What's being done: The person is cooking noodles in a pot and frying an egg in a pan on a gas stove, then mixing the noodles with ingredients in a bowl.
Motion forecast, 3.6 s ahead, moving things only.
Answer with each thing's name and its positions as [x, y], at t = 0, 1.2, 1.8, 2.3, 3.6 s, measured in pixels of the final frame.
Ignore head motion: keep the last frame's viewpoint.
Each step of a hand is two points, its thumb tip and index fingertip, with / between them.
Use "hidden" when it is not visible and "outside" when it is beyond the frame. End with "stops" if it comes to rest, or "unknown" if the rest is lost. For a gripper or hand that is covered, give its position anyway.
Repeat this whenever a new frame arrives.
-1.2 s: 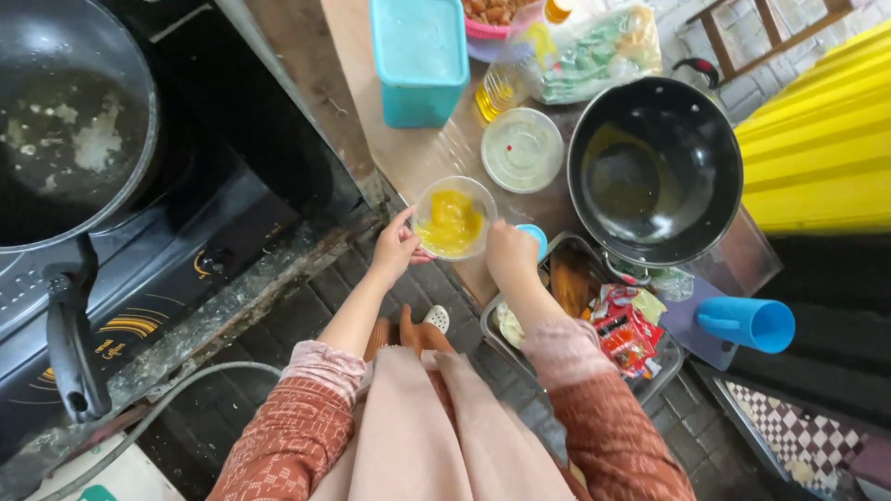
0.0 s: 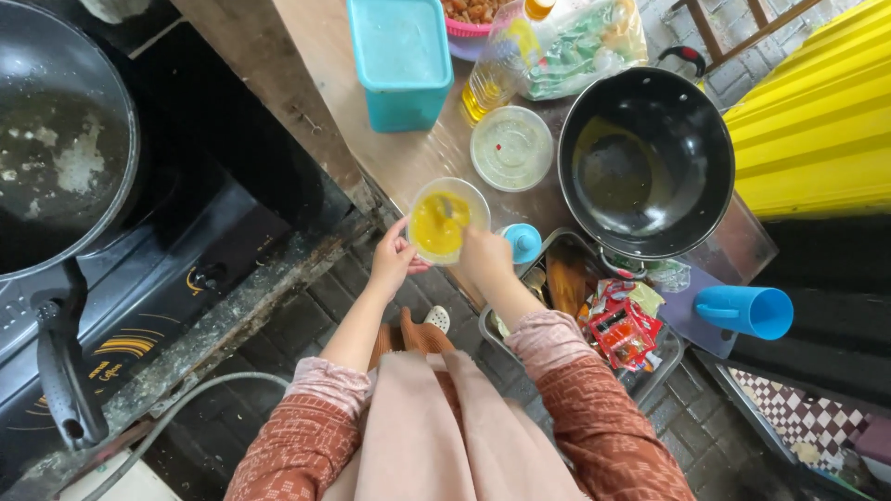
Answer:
metal fork: [457, 223] [466, 222] [447, 236] [461, 222] [465, 201]
clear plastic bowl of beaten egg: [448, 221] [445, 222] [442, 206] [437, 203] [443, 188]
left hand: [413, 249]/[404, 215] [409, 245]/[401, 210] [410, 239]/[398, 204] [405, 235]/[393, 198] [394, 259]/[384, 240]
right hand: [459, 254]/[471, 252] [484, 252]/[487, 249] [469, 245]/[467, 253] [476, 244]/[479, 254] [487, 53]/[542, 38]

